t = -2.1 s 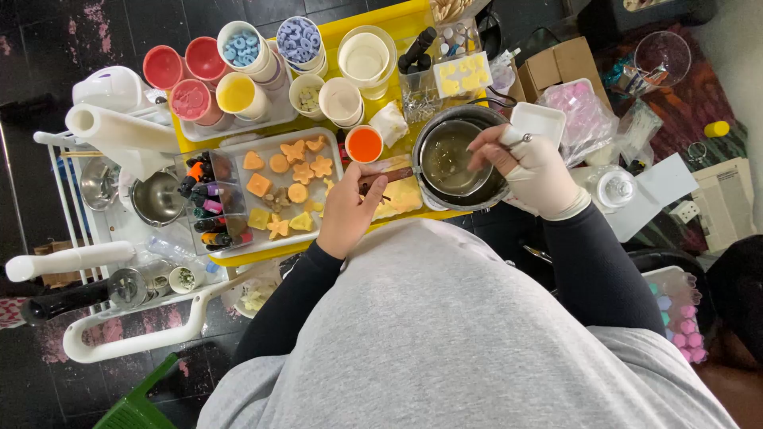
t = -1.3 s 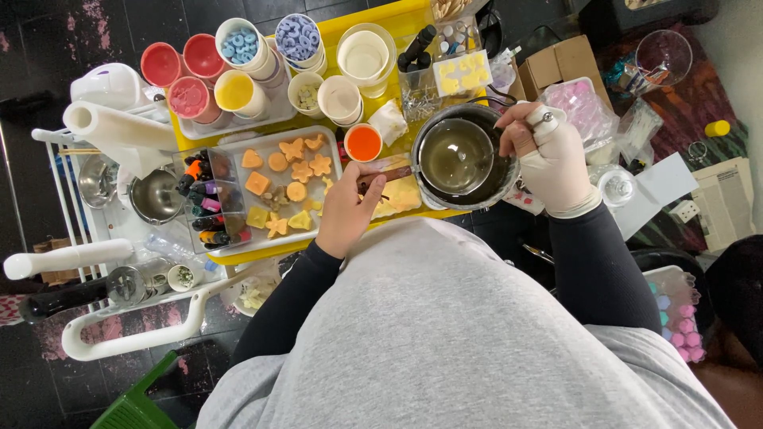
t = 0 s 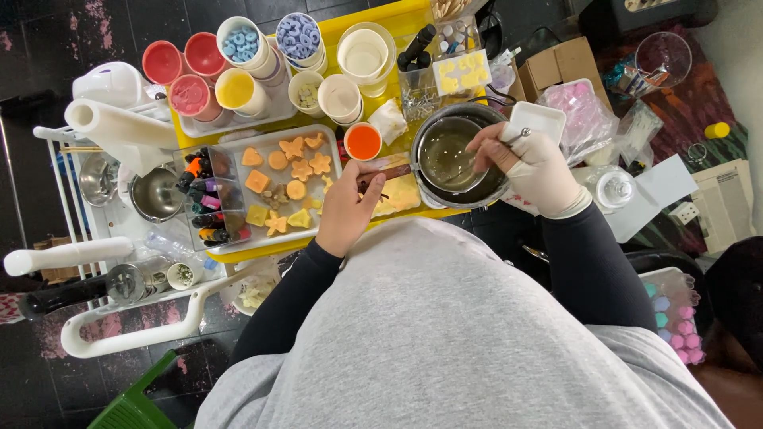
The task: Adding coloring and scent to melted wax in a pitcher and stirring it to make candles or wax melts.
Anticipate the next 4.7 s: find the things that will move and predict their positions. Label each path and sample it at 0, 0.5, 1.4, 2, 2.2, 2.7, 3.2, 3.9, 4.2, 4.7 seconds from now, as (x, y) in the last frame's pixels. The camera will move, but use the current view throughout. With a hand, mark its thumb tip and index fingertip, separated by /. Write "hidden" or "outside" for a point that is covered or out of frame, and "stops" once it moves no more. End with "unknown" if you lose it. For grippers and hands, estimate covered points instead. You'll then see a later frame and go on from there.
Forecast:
long metal stirring spoon: (489, 150) (497, 141) (499, 139) (512, 129) (496, 144) (495, 151) (488, 183) (469, 186) (472, 195) (472, 187)
left hand: (382, 177)/(374, 174) (381, 176)/(374, 173) (382, 175)/(376, 171) (383, 177)/(375, 174) (383, 177)/(376, 172) (384, 176)/(378, 174) (386, 176)/(390, 159) (397, 177)/(395, 162) stops
right hand: (484, 144)/(474, 152) (493, 135)/(483, 139) (495, 135)/(484, 139) (509, 116)/(498, 124) (492, 140)/(481, 145) (488, 147)/(479, 144) (492, 200)/(491, 203) (467, 194)/(465, 190) (470, 212)/(472, 210) (468, 199)/(467, 192)

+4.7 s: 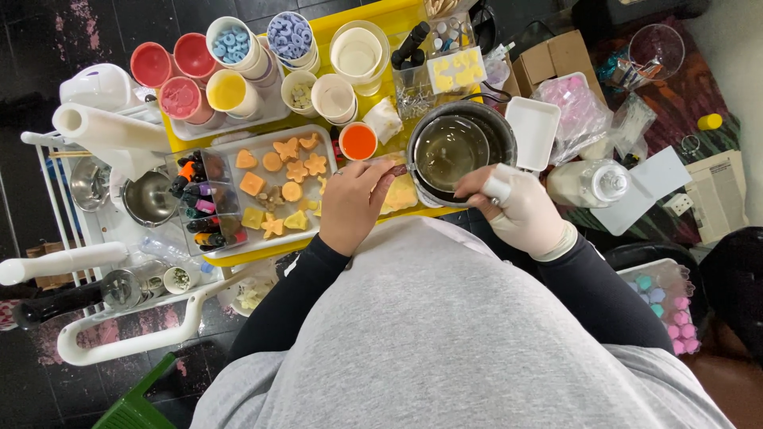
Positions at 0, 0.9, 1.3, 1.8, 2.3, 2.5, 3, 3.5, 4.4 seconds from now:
long metal stirring spoon: (467, 186) (488, 177) (494, 165) (486, 182) (471, 189) (485, 161) (492, 170) (475, 178) (466, 176)
right hand: (464, 198)/(462, 191) (493, 173)/(490, 171) (502, 164)/(498, 163) (490, 181)/(482, 180) (468, 194)/(465, 191) (489, 166)/(485, 161) (500, 164)/(493, 167) (479, 180)/(473, 180) (463, 177)/(457, 178)

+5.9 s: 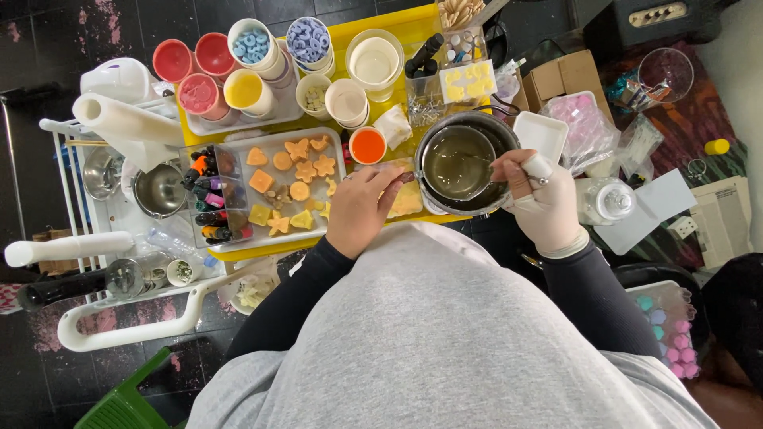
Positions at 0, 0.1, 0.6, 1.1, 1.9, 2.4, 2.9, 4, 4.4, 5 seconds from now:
long metal stirring spoon: (500, 167) (505, 175) (507, 169) (497, 163) (500, 171) (490, 179) (489, 184) (499, 166) (490, 165) (490, 167)
right hand: (507, 163)/(500, 165) (510, 170)/(503, 171) (513, 167)/(502, 167) (499, 169)/(490, 173) (500, 165)/(491, 170) (487, 179)/(480, 179) (485, 174)/(477, 179) (501, 155)/(493, 157) (485, 159)/(481, 155) (488, 169)/(483, 165)

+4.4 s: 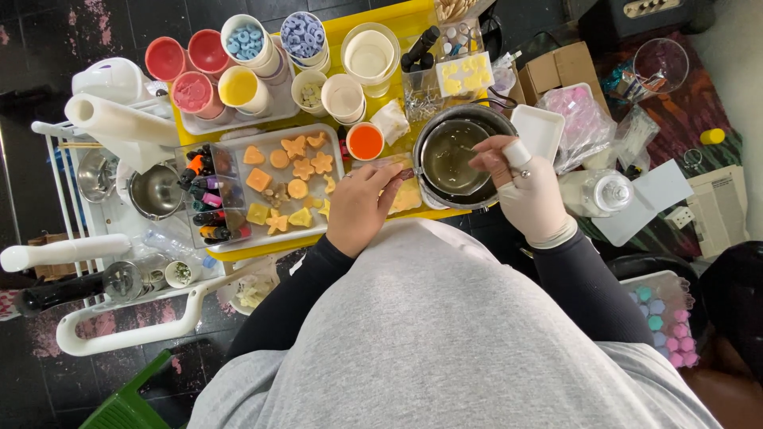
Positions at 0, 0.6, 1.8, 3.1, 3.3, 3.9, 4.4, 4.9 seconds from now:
long metal stirring spoon: (489, 160) (489, 162) (495, 175) (507, 164) (484, 180) (497, 163) (505, 166) (506, 167)
right hand: (484, 154)/(480, 150) (487, 164)/(482, 160) (502, 172)/(492, 173) (512, 160)/(502, 162) (483, 173)/(476, 172) (503, 156)/(495, 157) (508, 160)/(502, 160) (508, 160)/(501, 162)

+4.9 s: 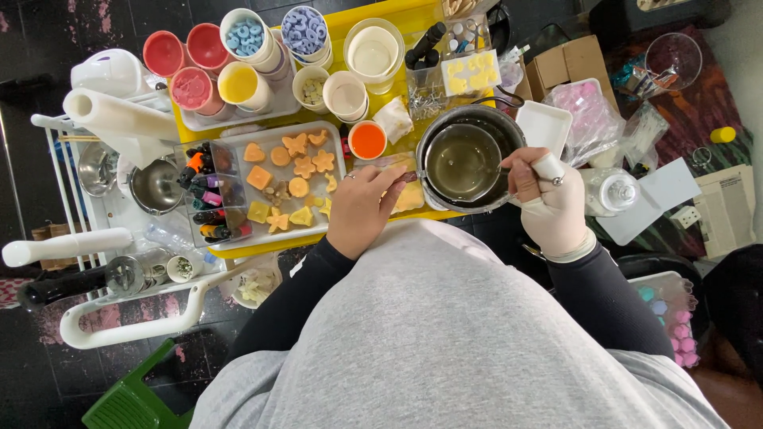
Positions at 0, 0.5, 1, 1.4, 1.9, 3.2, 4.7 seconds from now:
long metal stirring spoon: (511, 170) (507, 174) (499, 178) (507, 174) (504, 176) (499, 158) (497, 155)
right hand: (514, 164)/(507, 165) (507, 167)/(499, 166) (497, 175)/(488, 176) (508, 169)/(500, 168) (502, 174)/(494, 173) (521, 150)/(526, 116) (539, 135)/(521, 113)

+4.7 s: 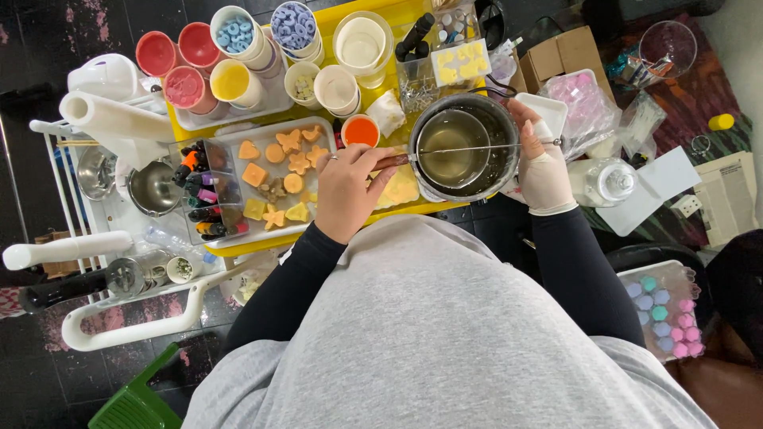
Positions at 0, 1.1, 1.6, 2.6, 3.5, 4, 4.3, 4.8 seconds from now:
long metal stirring spoon: (489, 147) (492, 147) (492, 151) (481, 167) (478, 169) (477, 171) (482, 171) (475, 168)
left hand: (393, 171)/(389, 154) (394, 169)/(390, 152) (396, 169)/(390, 145) (386, 173)/(385, 155) (388, 173)/(385, 153) (388, 182)/(365, 139) (325, 168)/(319, 162) (347, 158)/(341, 135)
right hand: (530, 125)/(512, 103) (524, 121)/(501, 104) (532, 152)/(517, 114) (529, 169)/(543, 139) (519, 196)/(528, 167) (518, 200)/(525, 165) (546, 162)/(566, 140) (510, 177)/(518, 160)

